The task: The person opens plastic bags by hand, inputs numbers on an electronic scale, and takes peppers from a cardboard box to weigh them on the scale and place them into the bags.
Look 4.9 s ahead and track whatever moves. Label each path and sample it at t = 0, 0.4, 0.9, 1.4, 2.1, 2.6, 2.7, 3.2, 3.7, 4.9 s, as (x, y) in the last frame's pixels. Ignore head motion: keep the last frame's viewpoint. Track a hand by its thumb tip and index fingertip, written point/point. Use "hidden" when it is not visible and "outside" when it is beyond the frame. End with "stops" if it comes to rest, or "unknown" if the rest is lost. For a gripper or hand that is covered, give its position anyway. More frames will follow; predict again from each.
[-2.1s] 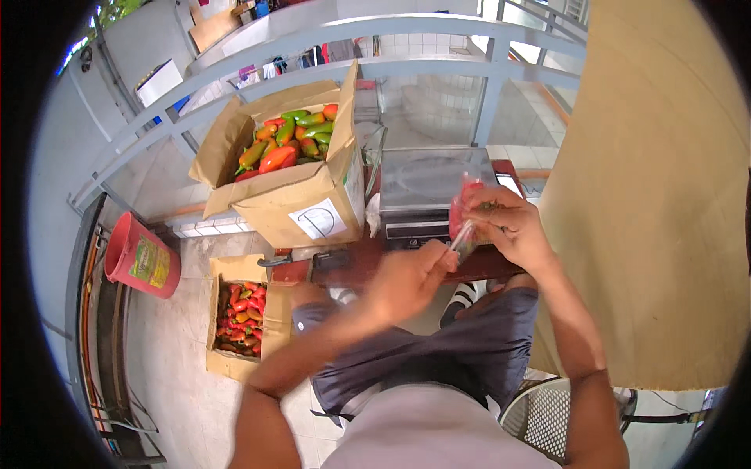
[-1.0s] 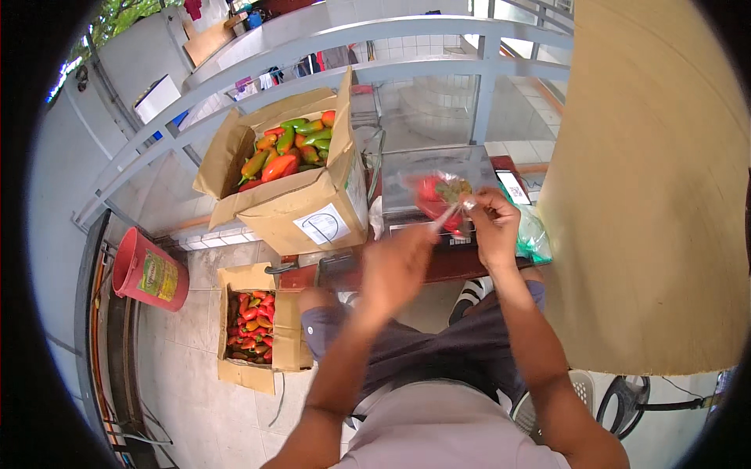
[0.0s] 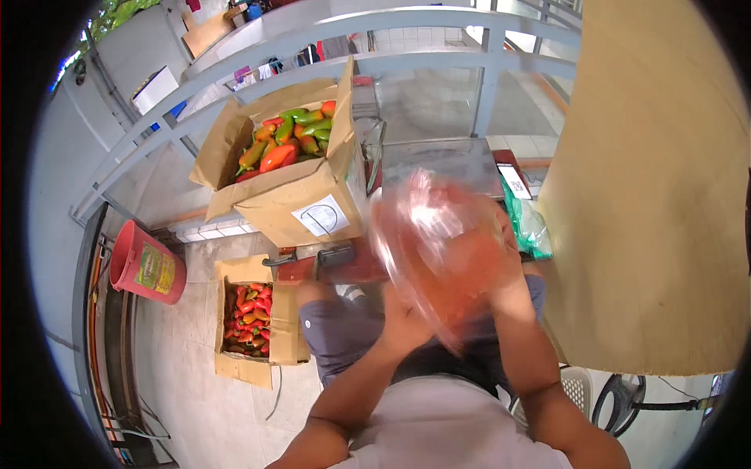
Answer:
clear plastic bag of peppers: (437, 252) (461, 310) (446, 253) (444, 255) (463, 247) (462, 253) (461, 256) (564, 357) hidden hidden
left hand: (449, 278)/(452, 261) (444, 291)/(446, 281) (451, 268)/(444, 255) (454, 279)/(453, 261) (451, 273)/(447, 259) (447, 278)/(435, 255) (452, 282)/(435, 246) (503, 355)/(518, 307) (398, 285)/(399, 260) (294, 160)/(282, 153)
right hand: (466, 237)/(455, 211) (453, 300)/(434, 240) (454, 260)/(452, 254) (464, 262)/(451, 257) (459, 270)/(457, 265) (463, 289)/(463, 279) (471, 299)/(471, 288) (589, 361)/(551, 325) (517, 393)/(516, 397) (554, 336)/(559, 329)

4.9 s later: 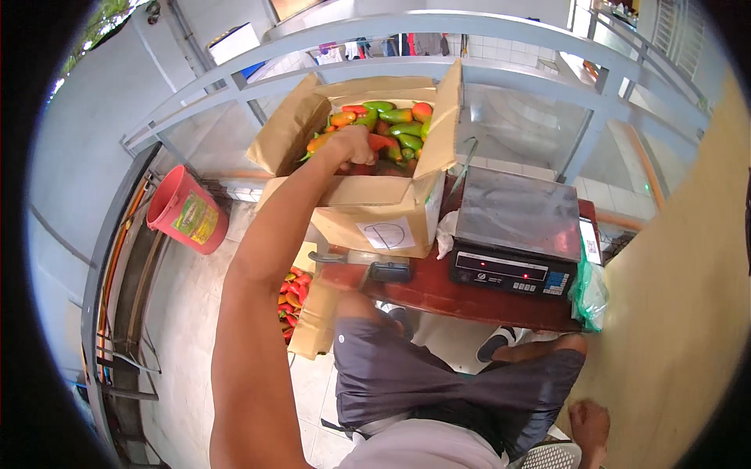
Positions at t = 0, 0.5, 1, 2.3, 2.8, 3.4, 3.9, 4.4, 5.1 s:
orange-red pepper: hidden (570, 172) (552, 209) (547, 213) stops
red pepper: (380, 143) (578, 213) (563, 225) (569, 230) stops
olive-orange pepper: hidden hidden hidden (545, 178) (533, 190) (522, 202) stops
left hand: (377, 159)/(366, 145) (578, 199)/(571, 174) (560, 219)/(546, 211) (541, 192)/(540, 171) (534, 210)/(540, 196) (373, 190)/(392, 162) (409, 134)/(415, 127) (411, 129)/(398, 127) (309, 71)/(356, 70)
right hand: (575, 417)/(581, 411) (575, 266)/(593, 229) (555, 239)/(570, 214) (580, 320)/(592, 304) (585, 330)/(594, 317) (585, 322)/(592, 310) stops

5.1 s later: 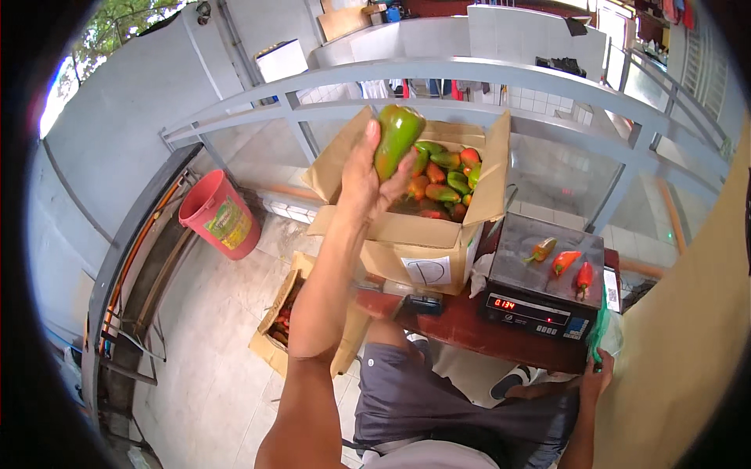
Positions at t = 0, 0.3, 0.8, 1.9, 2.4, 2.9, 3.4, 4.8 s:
large green pepper: (397, 138) (418, 165) (430, 185) (542, 355) (557, 357) (537, 273) stops
left hand: (373, 120)/(412, 122) (381, 138)/(440, 151) (404, 166)/(440, 155) (514, 374)/(522, 331) (529, 380)/(532, 352) (525, 285)/(520, 270) (516, 293)/(510, 274) (396, 191)/(392, 187)
right hand: (594, 361)/(601, 349) (595, 363)/(602, 351) (595, 364)/(603, 351) (541, 328)/(537, 317) (549, 353)/(543, 342) (599, 367)/(608, 356) (591, 365)/(601, 353) (448, 232)/(455, 204)

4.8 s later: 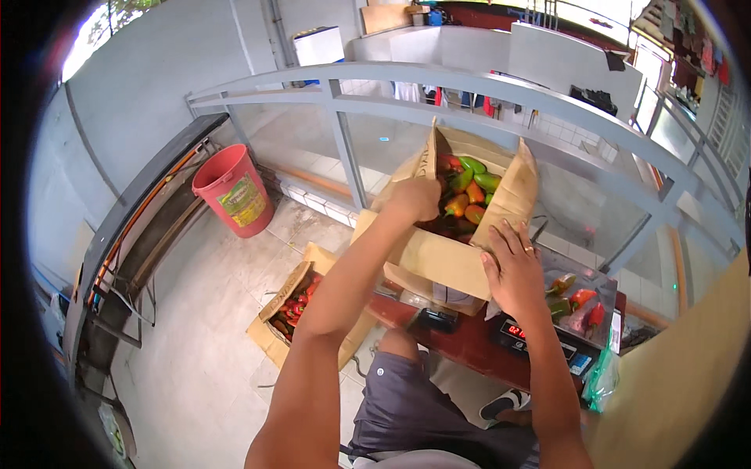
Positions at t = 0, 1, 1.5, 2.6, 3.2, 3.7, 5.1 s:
left hand: (438, 204)/(434, 198) (461, 204)/(452, 178) (488, 236)/(471, 242) (402, 174)/(391, 168) (392, 228)/(387, 207) (393, 232)/(386, 206) (507, 313)/(513, 297)
right hand: (490, 257)/(499, 230) (496, 256)/(502, 232) (495, 263)/(500, 238) (478, 232)/(483, 205) (533, 252)/(545, 243) (527, 264)/(549, 235) (587, 406)/(596, 398)

